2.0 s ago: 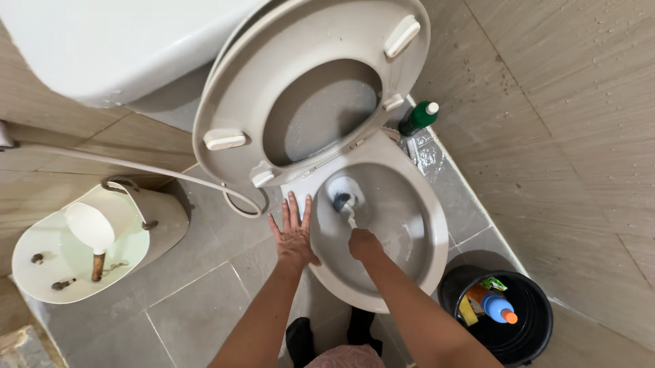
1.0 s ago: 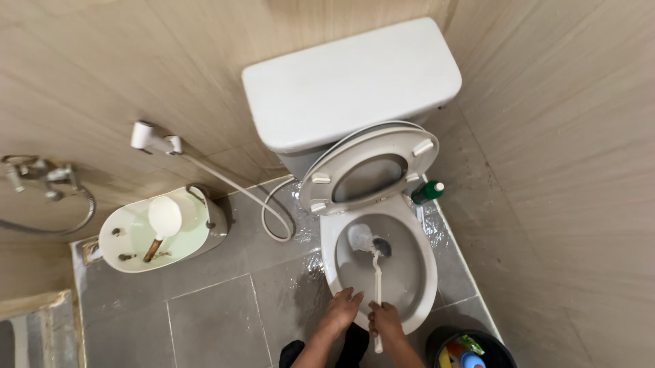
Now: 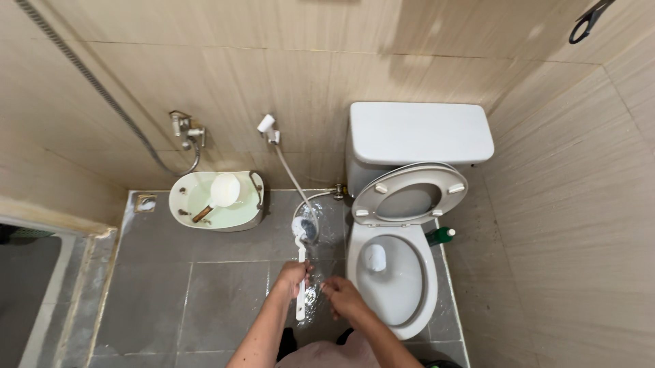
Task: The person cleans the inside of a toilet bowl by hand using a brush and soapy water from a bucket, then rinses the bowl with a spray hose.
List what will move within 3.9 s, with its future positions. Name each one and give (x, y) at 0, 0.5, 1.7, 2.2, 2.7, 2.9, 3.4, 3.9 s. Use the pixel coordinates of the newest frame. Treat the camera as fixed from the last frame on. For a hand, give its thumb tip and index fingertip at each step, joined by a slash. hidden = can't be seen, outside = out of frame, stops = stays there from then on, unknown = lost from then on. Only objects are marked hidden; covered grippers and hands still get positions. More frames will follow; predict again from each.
white toilet brush with dark bristles: (302, 264) (270, 245) (252, 195) (248, 202) (242, 260) (246, 271) (253, 280) (307, 273)
white bidet sprayer with hose: (269, 129) (269, 129) (271, 140) (279, 131) (263, 230) (265, 247) (270, 255) (335, 269)
left hand: (308, 262)/(310, 269) (276, 248)/(277, 251) (255, 196)/(259, 195) (250, 200)/(255, 200) (249, 251)/(248, 260) (249, 266)/(251, 270) (261, 276)/(261, 279) (302, 295)/(304, 287)
right hand: (322, 285)/(322, 287) (295, 243)/(297, 243) (259, 149)/(278, 146) (274, 132)/(282, 127) (263, 244)/(268, 237) (268, 262)/(275, 254) (272, 268)/(279, 260) (328, 276)/(335, 285)

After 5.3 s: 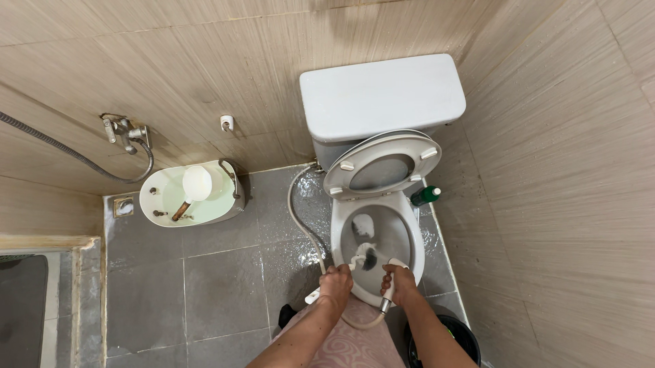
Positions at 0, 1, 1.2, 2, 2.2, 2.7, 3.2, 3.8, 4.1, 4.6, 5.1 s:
white toilet brush with dark bristles: (346, 270) (342, 275) (338, 277) (340, 283) (340, 287) (342, 292) (339, 288) (340, 269) stops
white bidet sprayer with hose: (392, 280) (397, 292) (398, 293) (397, 304) (398, 303) (396, 301) (389, 299) (400, 284) stops
left hand: (337, 288)/(338, 275) (334, 286)/(342, 276) (336, 285)/(341, 278) (330, 291)/(340, 282) (329, 300)/(337, 282) (338, 309)/(340, 285) (329, 297)/(337, 286) (332, 278)/(337, 272) (330, 279)/(334, 270) (325, 278)/(336, 262) (323, 281)/(337, 266)
right hand: (383, 267)/(389, 272) (391, 276)/(396, 280) (394, 279)/(397, 282) (391, 288)/(397, 294) (392, 288)/(398, 294) (390, 286)/(394, 292) (381, 286)/(387, 292) (390, 270)/(396, 274) stops

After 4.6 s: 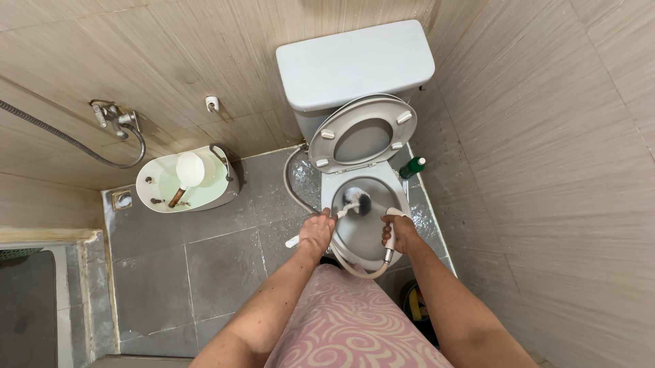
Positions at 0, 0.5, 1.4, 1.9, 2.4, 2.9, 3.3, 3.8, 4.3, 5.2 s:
white toilet brush with dark bristles: (333, 219) (333, 220) (333, 222) (334, 230) (338, 233) (339, 234) (340, 232) (303, 220) (269, 217) (179, 207)
white bidet sprayer with hose: (391, 231) (391, 229) (395, 238) (385, 240) (388, 242) (387, 240) (379, 233) (335, 218) (270, 207) (130, 154)
left hand: (324, 230)/(333, 216) (322, 232)/(334, 218) (325, 230)/(333, 220) (325, 236)/(332, 226) (336, 243)/(334, 231) (340, 241)/(341, 239) (339, 246)/(333, 236) (300, 238)/(303, 229) (266, 237)/(268, 229) (175, 224)/(180, 219)
right hand: (382, 218)/(387, 222) (383, 217)/(390, 220) (391, 223)/(396, 226) (380, 226)/(385, 229) (383, 226)/(388, 230) (382, 225)/(385, 229) (372, 224)/(371, 228) (335, 214)/(340, 213) (295, 200)/(297, 192) (208, 159)/(214, 151)

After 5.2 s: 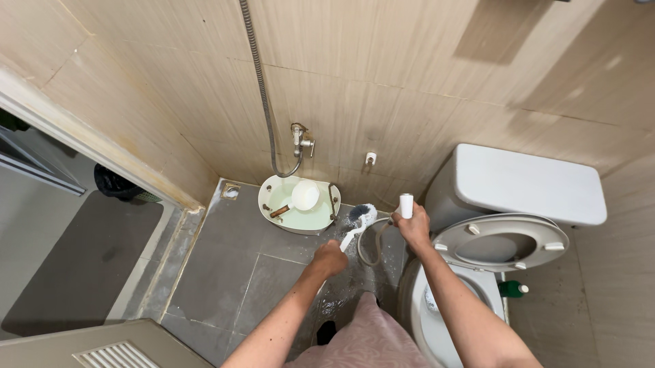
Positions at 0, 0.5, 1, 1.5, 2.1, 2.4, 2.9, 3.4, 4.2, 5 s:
white toilet brush with dark bristles: (346, 241) (345, 172) (348, 129) (344, 124) (356, 123) (368, 131) (418, 167) (533, 260) outside outside
white bidet sprayer with hose: (406, 210) (393, 156) (380, 144) (375, 149) (371, 151) (378, 139) stops
left hand: (339, 255)/(339, 250) (337, 234)/(338, 228) (339, 220)/(339, 217) (340, 217)/(338, 216) (349, 217)/(348, 216) (351, 219)/(351, 220) (375, 228)/(379, 230) (423, 265)/(426, 267) (559, 320)/(557, 291) (592, 250)/(605, 243)
right hand: (394, 215)/(401, 211) (383, 173)/(387, 164) (374, 164)/(377, 154) (372, 169)/(374, 157) (362, 176)/(372, 165) (365, 178)/(376, 163) (393, 224)/(384, 232) (428, 283)/(424, 272) (554, 362)/(551, 359) (532, 300)/(529, 300)

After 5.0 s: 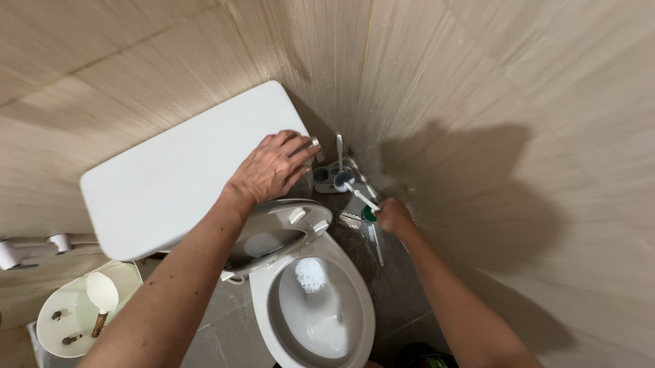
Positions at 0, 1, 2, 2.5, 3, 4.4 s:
white toilet brush with dark bristles: (364, 198) (338, 180) hidden hidden (337, 171) (337, 171)
green bottle with white cap: (368, 215) (368, 215) (368, 215) (368, 215) (368, 215) (349, 186)
left hand: (307, 170)/(316, 145) (316, 166)/(321, 143) (319, 162)/(322, 142) (319, 164)/(322, 142) stops
right hand: (377, 214)/(377, 213) (338, 185)/(338, 184) (337, 186)/(339, 190) (330, 167)/(327, 159) (364, 188)/(363, 180) (357, 193)/(357, 193)

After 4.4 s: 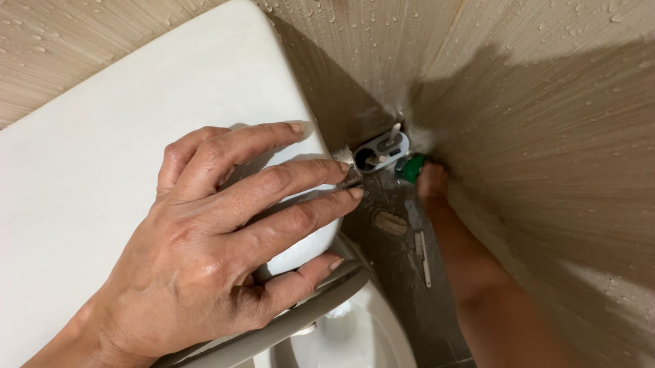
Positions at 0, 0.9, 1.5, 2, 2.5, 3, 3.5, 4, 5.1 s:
green bottle with white cap: (412, 169) outside outside outside outside outside outside outside hidden
small thin white brush: (423, 257) (423, 257) (423, 257) (423, 257) (423, 257) (423, 257) (423, 257) (448, 228) (437, 150)
left hand: (331, 261)/(350, 204) outside (416, 364)/(441, 317) outside outside outside outside (432, 258)/(434, 240) (432, 272)/(425, 245)
right hand: (424, 172)/(423, 171) (505, 358)/(526, 352) outside outside outside outside (493, 366)/(505, 356) (456, 266)/(462, 258) (457, 183)/(456, 174)

